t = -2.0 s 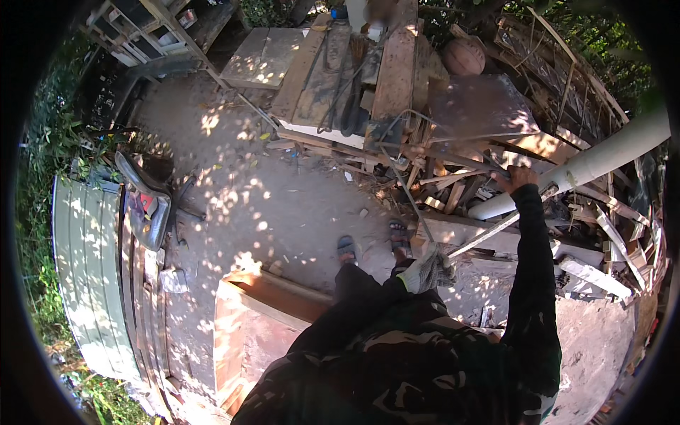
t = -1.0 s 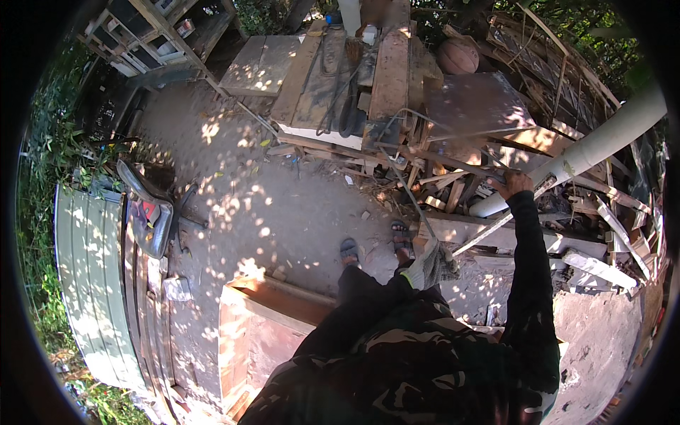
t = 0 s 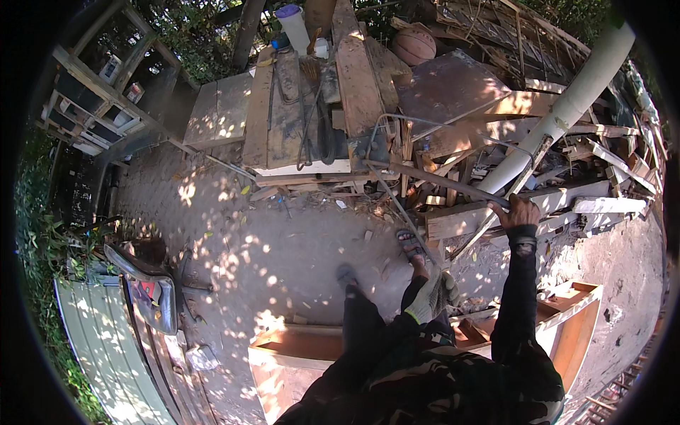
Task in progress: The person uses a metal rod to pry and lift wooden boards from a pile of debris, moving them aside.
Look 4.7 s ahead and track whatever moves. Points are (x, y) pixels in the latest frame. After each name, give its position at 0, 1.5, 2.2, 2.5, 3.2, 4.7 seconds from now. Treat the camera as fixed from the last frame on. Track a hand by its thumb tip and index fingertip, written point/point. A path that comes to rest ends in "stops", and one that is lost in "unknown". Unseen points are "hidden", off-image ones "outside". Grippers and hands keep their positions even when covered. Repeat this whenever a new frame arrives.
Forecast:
thin bent steel rebar: (368, 160) (372, 166) (371, 168) (371, 169) (368, 168) (381, 125)
thick rusty metal bending bar: (444, 182) (435, 207) (429, 225) (425, 232) (421, 229) (457, 167)
left hand: (436, 274)/(447, 291) (362, 284)/(372, 301) (360, 283)/(366, 301) (343, 282)/(346, 300) (344, 285)/(344, 300) (353, 249)/(356, 261)
right hand: (489, 206)/(512, 205) (473, 248)/(490, 252) (451, 273)/(470, 288) (439, 285)/(454, 304) (445, 283)/(464, 299) (431, 257)/(430, 262)

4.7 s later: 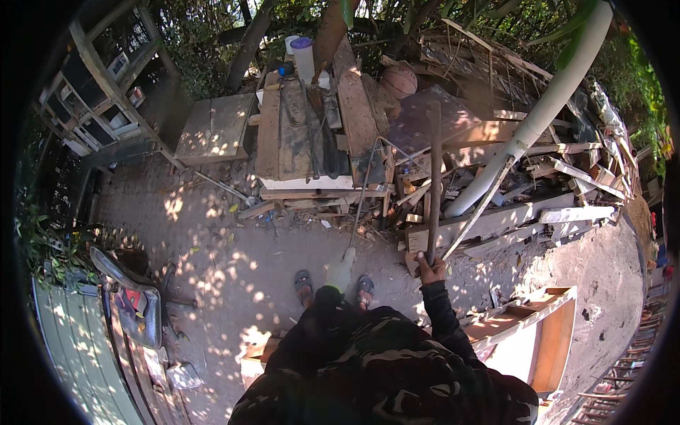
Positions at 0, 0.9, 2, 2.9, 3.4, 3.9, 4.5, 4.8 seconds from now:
thin bent steel rebar: (374, 149) (434, 135) (416, 148) (400, 182) (349, 88) (376, 83) (362, 178) (365, 180)
thick rusty metal bending bar: (436, 181) (503, 146) (453, 96) (456, 198) (450, 191) (441, 190) (439, 220) (433, 215)
left hand: (350, 253)/(352, 264) (336, 278)/(333, 286) (307, 265)/(303, 266) (314, 225)/(304, 223) (312, 199)/(315, 209) (294, 163)/(287, 170) (277, 181)/(268, 180) (288, 202)/(279, 200)
right hand: (418, 253)/(417, 259) (478, 212)/(477, 208) (444, 184)/(452, 172) (438, 263)/(440, 259) (426, 256)/(426, 256) (420, 253)/(421, 254) (408, 271)/(409, 274) (402, 270)/(403, 275)

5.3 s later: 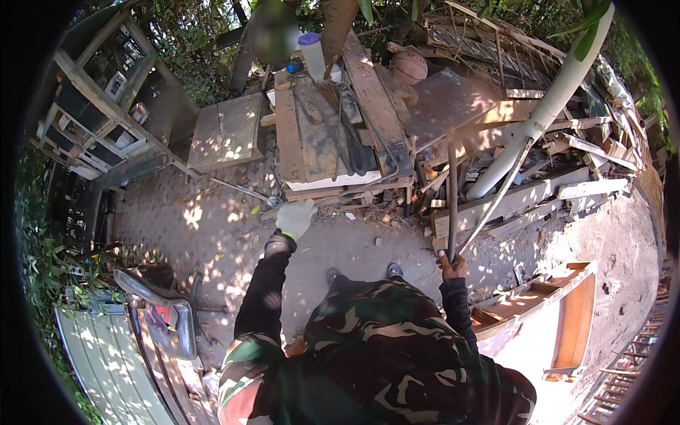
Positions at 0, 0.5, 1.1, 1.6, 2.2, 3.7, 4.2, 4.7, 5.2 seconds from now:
thin bent steel rebar: (391, 175) (390, 169) (394, 173) (390, 172) (393, 174) (366, 131) (387, 158) (399, 157) (395, 166)
thick rusty metal bending bar: (453, 191) (442, 192) (420, 225) (445, 201) (443, 193) (428, 140) (429, 189) (414, 213) (397, 220)
left hand: (316, 209)/(309, 206) (302, 167)/(296, 164) (304, 175)/(299, 173) (302, 175)/(296, 173) (308, 194)/(298, 190) (284, 181)/(279, 186) (308, 166)/(299, 167) (363, 272)/(367, 275) (330, 264)/(321, 265)
right hand: (440, 250)/(442, 254) (430, 254)/(435, 258) (443, 280)/(452, 282) (476, 245)/(484, 244) (466, 244)/(473, 247) (419, 204)/(426, 202) (408, 237)/(411, 243) (385, 231)/(384, 238) (372, 232)/(368, 237)

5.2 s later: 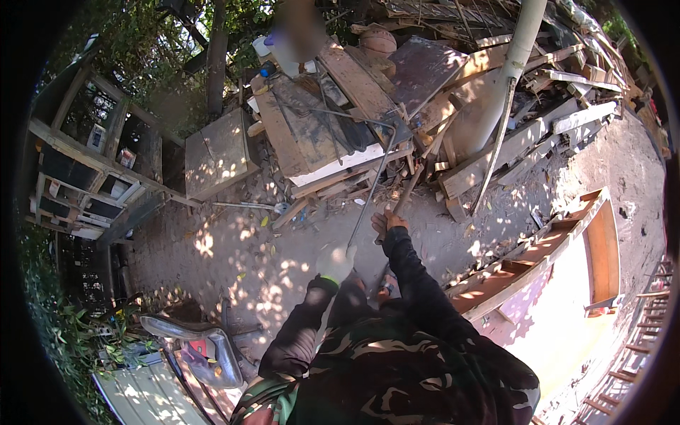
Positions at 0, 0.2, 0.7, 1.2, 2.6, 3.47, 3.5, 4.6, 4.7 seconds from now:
thin bent steel rebar: (393, 134) (392, 137) (396, 134) (392, 136) (393, 143) (393, 138) (393, 138) (341, 99) (340, 91)
thick rusty metal bending bar: (409, 188) (419, 184) (437, 192) (433, 189) (422, 181) (430, 175) (430, 175) (452, 149) (457, 146)
left hand: (355, 247)/(347, 252) (326, 232)/(317, 235) (301, 203)/(293, 204) (285, 180)/(278, 182) (293, 188)/(285, 190) (311, 213)/(300, 219) (312, 215)/(300, 221) (332, 227)/(330, 234) (329, 238)/(328, 243)
right hand: (388, 206)/(385, 212) (400, 220)/(401, 228) (415, 231)/(418, 244) (421, 242)/(430, 256) (449, 234)/(460, 236) (438, 241)/(450, 250) (438, 241)/(450, 250) (465, 204)/(474, 211) (468, 199)/(476, 207)

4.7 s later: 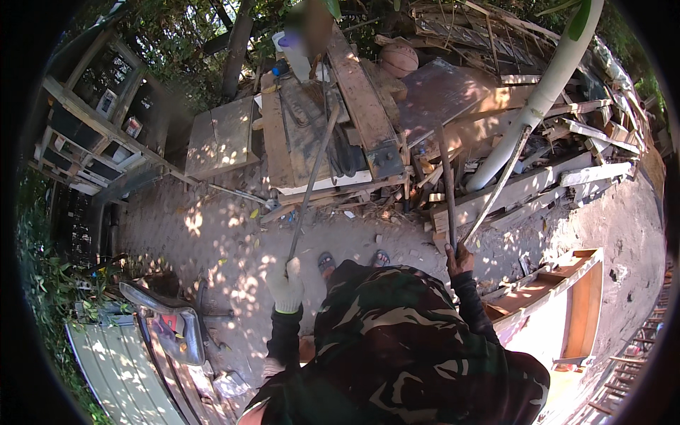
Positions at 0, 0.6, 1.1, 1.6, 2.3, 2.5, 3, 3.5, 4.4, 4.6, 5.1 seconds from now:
thin bent steel rebar: (335, 115) (397, 175) (390, 165) (380, 156) (385, 158) (389, 157) (388, 166) (377, 180) (379, 162) stops
thick rusty metal bending bar: (449, 189) (464, 186) (470, 193) (464, 187) (440, 127) (422, 128) (411, 108) (370, 131) (364, 132) (368, 132) (372, 129)
left hand: (294, 260)/(293, 264) (333, 263)/(332, 275) (337, 254)/(336, 265) (333, 243)/(334, 253) (332, 240)/(332, 252) (332, 240)/(332, 252) (358, 263)/(361, 274) (352, 275)/(357, 288) (408, 255)/(418, 262) (394, 256)/(400, 264) (390, 257)/(397, 265)
right hand: (446, 245)/(454, 254) (447, 228)/(448, 239) (452, 240)/(453, 246) (448, 244)/(455, 252) (427, 179)/(441, 173) (416, 174)/(429, 168) (422, 166)/(436, 163) (419, 183)/(426, 172) (407, 155)/(409, 136) (407, 159)/(412, 141) (411, 158)/(416, 141)

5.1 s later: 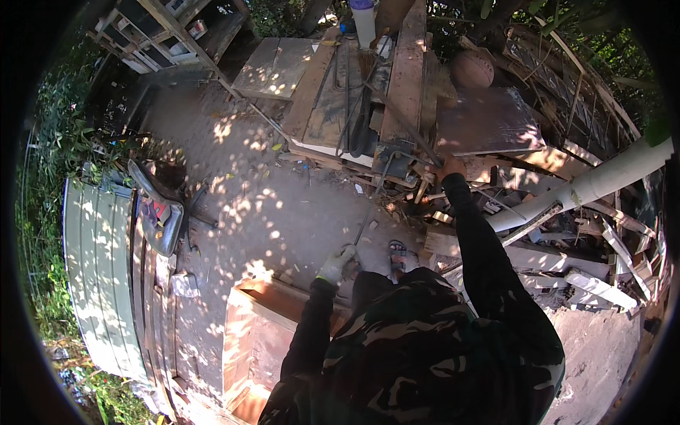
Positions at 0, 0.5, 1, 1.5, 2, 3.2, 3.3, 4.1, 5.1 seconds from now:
thin bent steel rebar: (393, 154) (394, 158) (390, 160) (396, 157) (389, 164) (389, 163) (389, 162) (388, 167) (388, 171)
thick rusty metal bending bar: (404, 122) (381, 114) (369, 123) (368, 126) (390, 103) (439, 176) (440, 175) (454, 186) (475, 197)
left hand: (353, 249)/(355, 259) (415, 259)/(422, 266) (448, 246)/(454, 249) (419, 208)/(426, 216) (424, 207)/(438, 218) (416, 185)/(431, 191) (415, 186)/(431, 193) (411, 191)/(429, 199) (437, 204)/(446, 215)
right hand: (426, 169)/(442, 155) (429, 150)/(438, 131) (419, 140)/(422, 124) (417, 142)/(417, 128) (435, 158)/(443, 148) (479, 224)/(490, 213) (479, 225)/(489, 214) (468, 238)/(484, 232) (500, 227)/(510, 221)

